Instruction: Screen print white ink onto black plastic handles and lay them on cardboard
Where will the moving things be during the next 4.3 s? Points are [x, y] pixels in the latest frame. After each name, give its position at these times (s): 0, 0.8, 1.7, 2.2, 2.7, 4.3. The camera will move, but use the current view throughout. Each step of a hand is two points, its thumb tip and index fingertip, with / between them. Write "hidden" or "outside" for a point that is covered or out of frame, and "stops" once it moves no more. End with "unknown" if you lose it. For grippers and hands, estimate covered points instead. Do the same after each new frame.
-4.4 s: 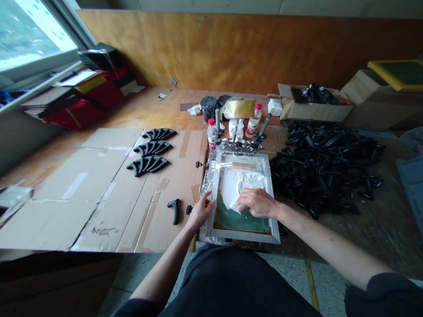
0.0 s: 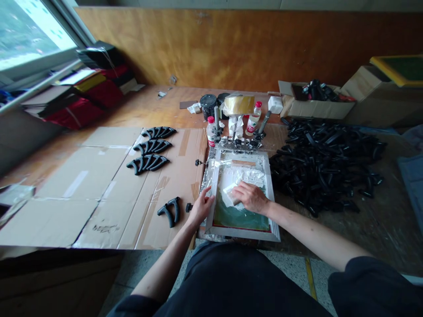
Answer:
hinged screen printing frame: [241, 193] [262, 152] [257, 154] [261, 149] [244, 195] [262, 150]
small ink squeegee: [233, 192] [242, 132] stops
black plastic handle: hidden [238, 192] hidden hidden [164, 218] [164, 218]
black plastic handle: hidden hidden [273, 176] [233, 192] hidden [158, 219]
left hand: [214, 196]/[211, 188] [204, 152]/[214, 151] unknown
right hand: [241, 196]/[237, 198] [248, 184]/[253, 185] [272, 179]/[269, 174] [233, 200]/[227, 191] [276, 170]/[272, 168] [269, 166]/[269, 169]

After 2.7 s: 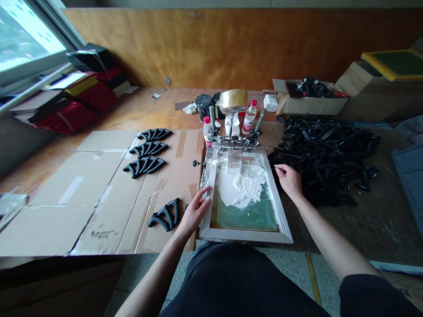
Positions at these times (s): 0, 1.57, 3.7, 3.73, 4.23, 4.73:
hinged screen printing frame: [243, 194] [258, 148] [244, 193] [244, 194] [239, 191] [240, 192]
small ink squeegee: [235, 160] [235, 160] [235, 160] [235, 160] [231, 188] [235, 202]
left hand: [210, 198]/[210, 189] [189, 147]/[207, 147] [206, 186]/[210, 181] [208, 189]/[209, 183] [212, 196]/[210, 188] [213, 196]/[210, 189]
right hand: [273, 167]/[268, 165] [265, 163]/[266, 167] [276, 173]/[269, 170] [274, 170]/[269, 165] [235, 188]/[234, 190] [238, 199]/[234, 200]

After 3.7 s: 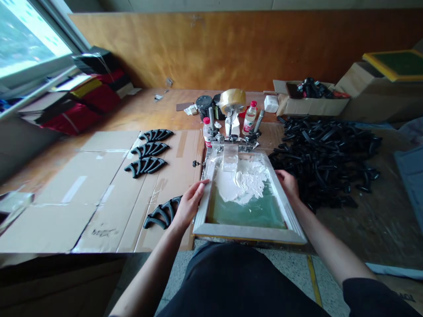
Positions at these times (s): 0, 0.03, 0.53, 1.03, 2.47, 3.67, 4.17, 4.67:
hinged screen printing frame: [243, 194] [242, 194] [238, 191] [239, 192] [234, 148] stops
small ink squeegee: [230, 158] [230, 158] [229, 188] [234, 201] [234, 134] stops
black plastic handle: [178, 202] [178, 202] [178, 202] [178, 202] [162, 206] [154, 184] hidden hidden
black plastic handle: [171, 210] [171, 210] [171, 210] [171, 210] [160, 212] [146, 183] hidden hidden
black plastic handle: [163, 215] [163, 215] [163, 215] [163, 215] [163, 215] [118, 171] hidden hidden
black plastic handle: [155, 221] [155, 221] [155, 221] [155, 221] [155, 221] [131, 185] [135, 186] [135, 186]
black plastic handle: hidden hidden hidden hidden [142, 240] [123, 189] [127, 191] [127, 191]
left hand: [204, 185]/[208, 181] [206, 189]/[208, 183] [211, 196]/[209, 189] [212, 196]/[209, 189] [149, 231]/[158, 236] [150, 196]/[145, 190] [164, 195]/[159, 187] [180, 206]/[175, 205]
right hand: [274, 174]/[268, 171] [273, 171]/[268, 166] [233, 189]/[232, 190] [236, 200]/[233, 200] [173, 214]/[176, 208] unknown

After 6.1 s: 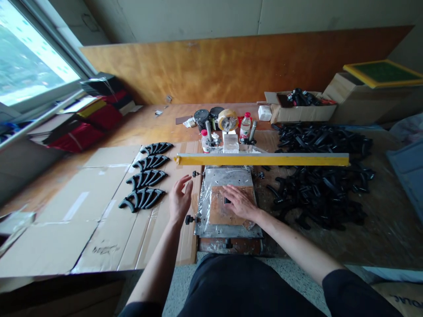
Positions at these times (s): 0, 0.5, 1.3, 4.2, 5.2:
hinged screen printing frame: [246, 158] [242, 198] [237, 200] [241, 198] [238, 199]
small ink squeegee: [231, 142] [231, 142] [231, 200] [228, 164] [226, 188]
black plastic handle: [229, 199] hidden hidden [170, 225] [170, 225]
left hand: [192, 182]/[193, 178] [202, 192]/[208, 192] [212, 205]/[210, 199] [201, 191]/[208, 191] [211, 206]/[209, 197]
right hand: [226, 206]/[222, 195] [271, 175]/[267, 173] [238, 203]/[234, 206] unknown

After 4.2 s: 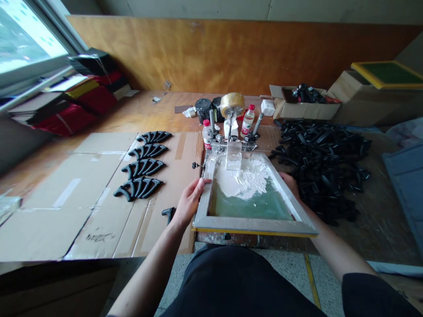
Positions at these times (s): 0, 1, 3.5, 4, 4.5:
hinged screen printing frame: [246, 191] [239, 193] [253, 150] [253, 150] [246, 190]
small ink squeegee: [233, 156] [229, 179] [235, 132] stops
black plastic handle: hidden hidden [272, 169] [234, 192] hidden
left hand: [204, 182]/[211, 183] [212, 198]/[209, 189] unknown

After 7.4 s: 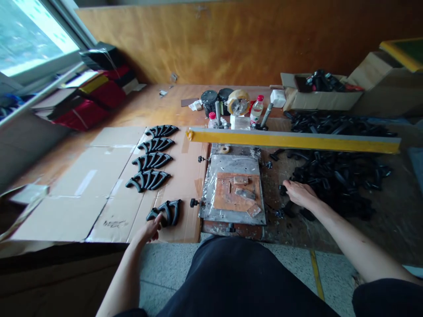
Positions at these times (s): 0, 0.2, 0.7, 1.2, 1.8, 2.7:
hinged screen printing frame: [266, 138] [266, 138] [264, 138] [248, 186] [244, 187] [259, 170]
small ink squeegee: [241, 123] [241, 123] [241, 123] [241, 123] [240, 194] [240, 141]
black plastic handle: [285, 190] [276, 179] [237, 187] hidden hidden hidden
left hand: [163, 214]/[161, 231] [166, 202]/[165, 213] [198, 137]/[209, 148] [212, 184]/[216, 181] [217, 193]/[215, 185] [199, 157]/[213, 159]
right hand: [289, 191]/[283, 186] [275, 184]/[271, 179] [244, 195]/[236, 189] [281, 165]/[278, 164] [245, 192]/[243, 195] [280, 147]/[276, 148]

